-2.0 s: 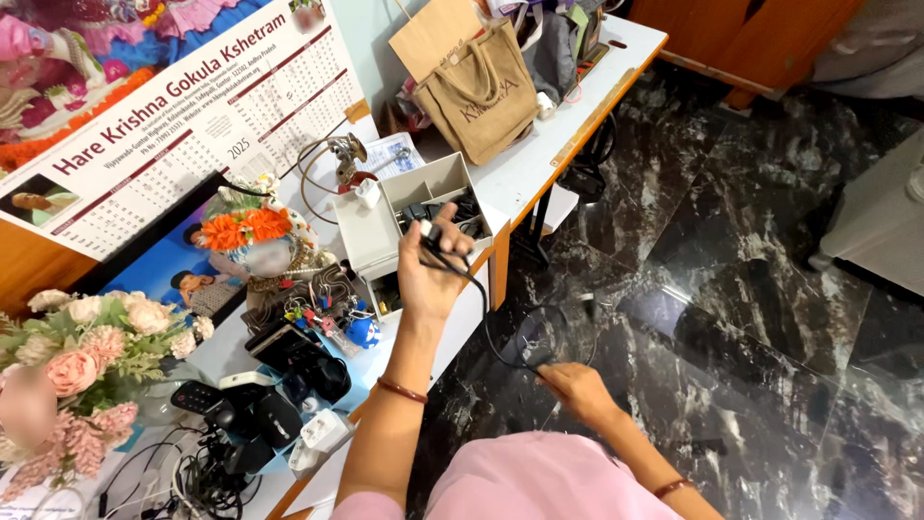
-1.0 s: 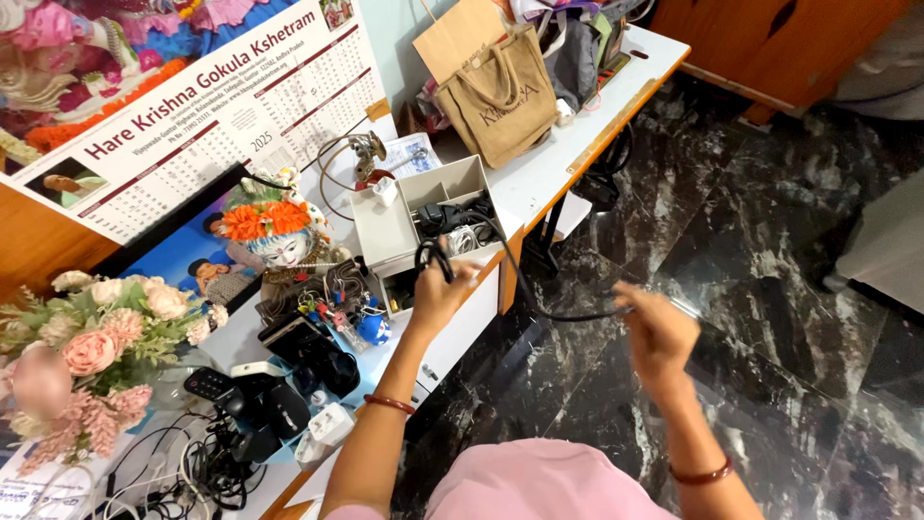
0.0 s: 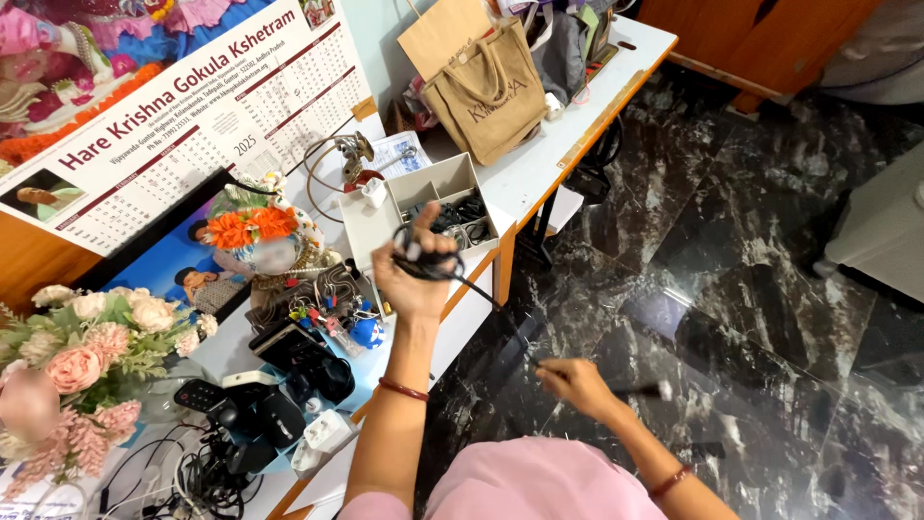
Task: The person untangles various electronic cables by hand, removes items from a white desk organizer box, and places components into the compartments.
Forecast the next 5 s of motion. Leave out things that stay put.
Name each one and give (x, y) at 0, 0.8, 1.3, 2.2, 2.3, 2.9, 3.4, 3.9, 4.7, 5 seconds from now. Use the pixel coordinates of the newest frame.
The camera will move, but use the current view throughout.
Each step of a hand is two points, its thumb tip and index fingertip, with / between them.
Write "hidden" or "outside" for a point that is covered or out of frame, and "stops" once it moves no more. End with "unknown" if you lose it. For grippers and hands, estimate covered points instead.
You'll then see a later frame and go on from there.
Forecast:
thick black cable: (440, 267) (479, 303) (458, 266) (514, 325) (514, 333) (464, 330) (452, 259) (452, 161) (442, 155) (447, 160)
left hand: (387, 241)/(412, 248) (531, 363)/(493, 346) (488, 279)/(472, 232) (488, 332)/(530, 341) (498, 346)/(536, 351) (447, 335)/(472, 345) (460, 242)/(462, 250) (456, 180)/(434, 159) (434, 172)/(422, 157) (434, 175)/(426, 156)
right hand: (540, 371)/(543, 375) (560, 228)/(534, 207) (536, 346)/(524, 324) (530, 275)/(520, 263) (519, 264)/(504, 251) (484, 355)/(427, 283) (456, 241)/(444, 212) (455, 140)/(448, 119) (457, 156)/(447, 135) (462, 160)/(452, 134)

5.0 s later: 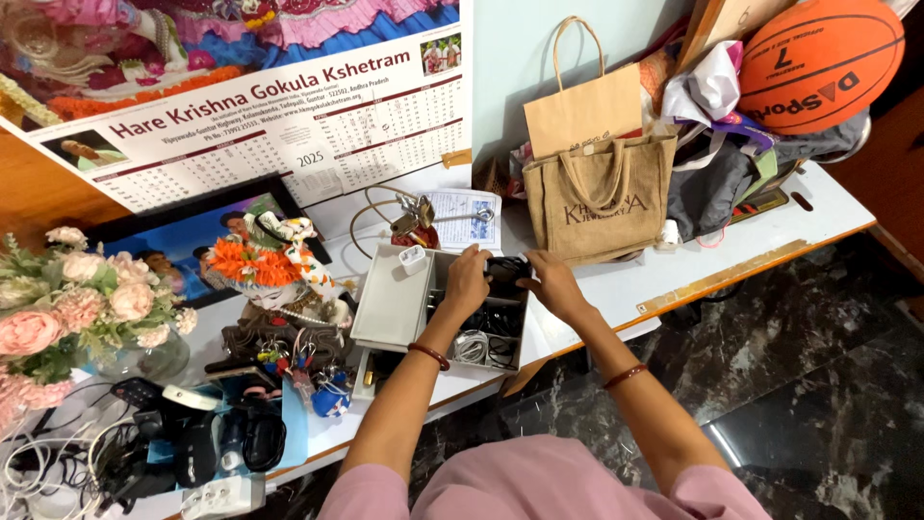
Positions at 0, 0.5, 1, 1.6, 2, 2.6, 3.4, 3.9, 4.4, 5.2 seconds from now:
thick black cable: (507, 272) (509, 277) (505, 275) (506, 276) (510, 279) (502, 279) (488, 275) stops
left hand: (488, 276)/(489, 255) (486, 276)/(489, 262) (479, 268)/(483, 258) (490, 272)/(482, 265) (491, 275)/(486, 268) (479, 282)/(474, 268) (450, 354)/(420, 319) (300, 476)/(265, 445) outside/(145, 501) (95, 517)/(53, 494)
right hand: (520, 283)/(523, 252) (518, 289)/(525, 268) (518, 290)/(524, 270) (514, 297)/(520, 275) (519, 301)/(517, 269) (533, 305)/(538, 271) (461, 344)/(469, 300) (313, 456)/(318, 407) (219, 498)/(224, 441) (200, 477)/(208, 418)

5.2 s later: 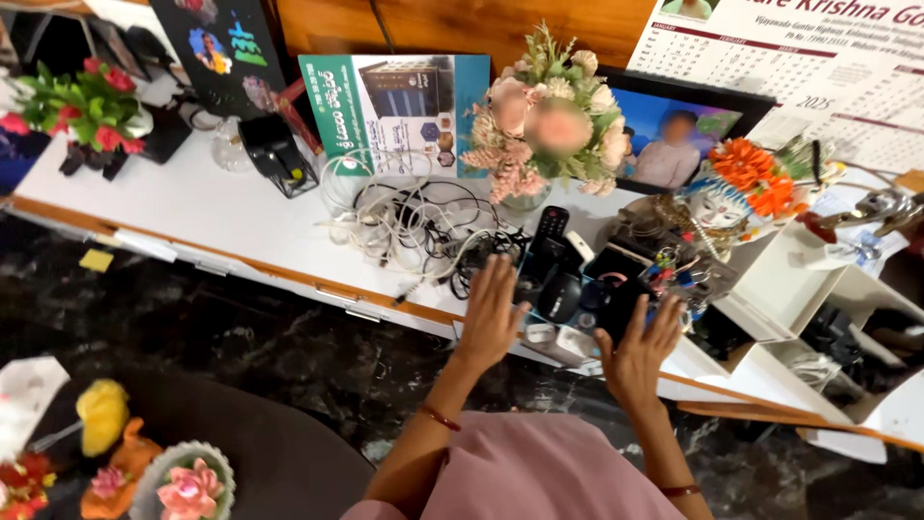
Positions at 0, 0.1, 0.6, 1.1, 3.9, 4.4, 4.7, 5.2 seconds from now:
white USB cable: hidden hidden (388, 228) (420, 120) outside outside outside outside
thin white earphones: hidden hidden (368, 227) (380, 167) (823, 279) (792, 297) (780, 305) (780, 305)
left hand: (526, 304)/(511, 267) (469, 267)/(459, 240) (379, 227)/(382, 205) (381, 173)/(386, 156) (807, 280)/(817, 267) (768, 295)/(786, 283) (751, 296)/(773, 278) (470, 268)/(458, 229)
right hand: (596, 331)/(645, 296) (593, 323)/(648, 299) (508, 325)/(559, 306) (464, 271)/(493, 230) outside outside outside outside

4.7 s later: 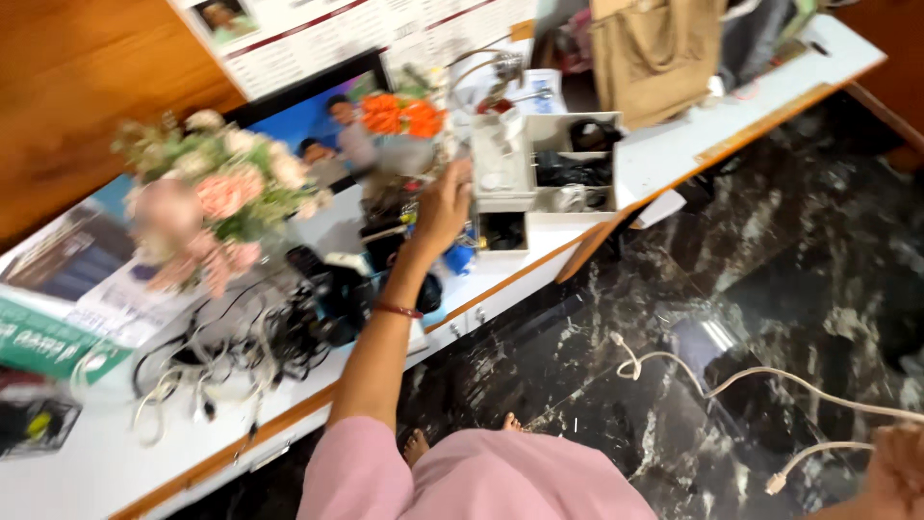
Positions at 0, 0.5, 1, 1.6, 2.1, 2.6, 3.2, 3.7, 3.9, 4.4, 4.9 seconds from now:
white USB cable: (772, 373) (633, 365) (565, 368) (550, 398) (586, 393) (654, 411) (682, 408) (740, 434) (776, 439) (863, 459) (890, 441)
black cable bundle with red and yellow plugs: (297, 341) (297, 341) (302, 338) (149, 340) outside outside outside (85, 223) (163, 169) (578, 95) (841, 48)
left hand: (467, 185)/(466, 161) (267, 352)/(218, 335) (297, 360)/(293, 333) (105, 326)/(96, 317) outside outside outside (5, 144)/(16, 131) (146, 101)/(148, 88) unknown
right hand: outside (726, 356)/(722, 359) (657, 379)/(643, 369) (659, 403)/(635, 407) (709, 411)/(681, 408) (783, 445)/(752, 444) (818, 442)/(780, 435) (891, 475)/(856, 465) outside/(894, 468) outside outside

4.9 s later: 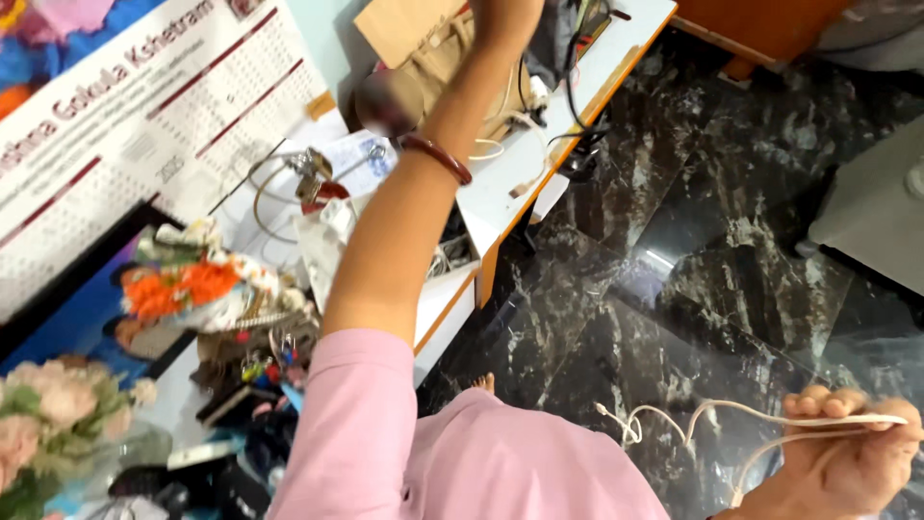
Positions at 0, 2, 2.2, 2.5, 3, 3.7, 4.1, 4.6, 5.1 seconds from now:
white USB cable: (751, 410) (672, 82) (650, 99) (586, 189) (531, 261) (484, 339) (485, 365) (499, 324) (501, 302)
black cable bundle with red and yellow plugs: (566, 51) (479, 170) stops
left hand: outside (590, 220)/(591, 226) (547, 230)/(550, 234) (514, 216)/(526, 220) (521, 235)/(536, 224) (470, 344)/(472, 344) (428, 335)/(440, 323) (445, 326)/(456, 315) (471, 323)/(483, 301)
right hand: (901, 448)/(864, 441) outside unknown

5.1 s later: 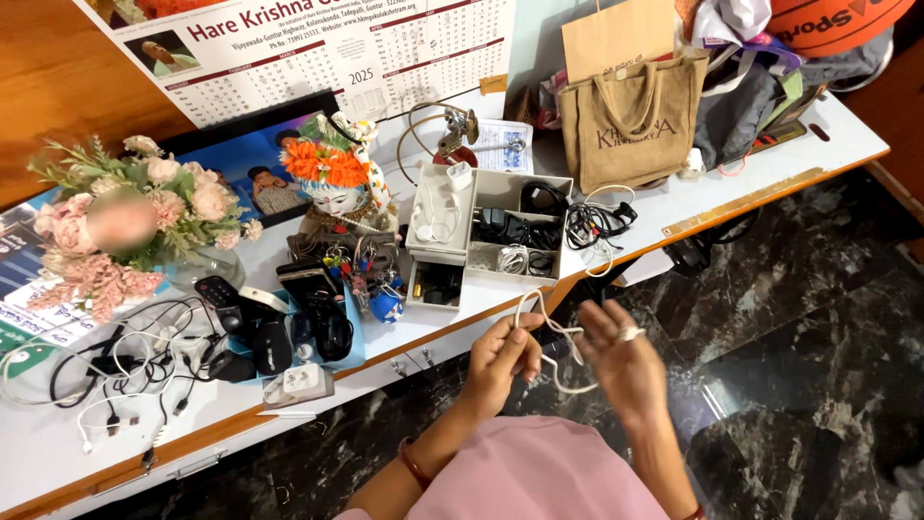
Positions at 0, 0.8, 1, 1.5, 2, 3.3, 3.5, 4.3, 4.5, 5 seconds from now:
white USB cable: (553, 332) (549, 404) (546, 409) (572, 367) (561, 387) (504, 325) (504, 334) (506, 321) (491, 342) (548, 376)
left hand: (519, 332)/(539, 322) (507, 361)/(523, 351) (499, 359)/(515, 355) (524, 349)/(542, 364) (555, 383)/(562, 405) (468, 314)/(480, 297) (478, 311)/(477, 282) (495, 333)/(519, 335) (494, 329)/(502, 327) (526, 369)/(540, 392)
right hand: (620, 325)/(601, 303) (637, 350)/(604, 329) (679, 325)/(622, 325) (541, 365)/(526, 333) (566, 377)/(566, 387) (530, 362)/(516, 342) (530, 382)/(526, 372) (529, 345)/(523, 340) (511, 384)/(524, 384) (544, 336)/(547, 337)

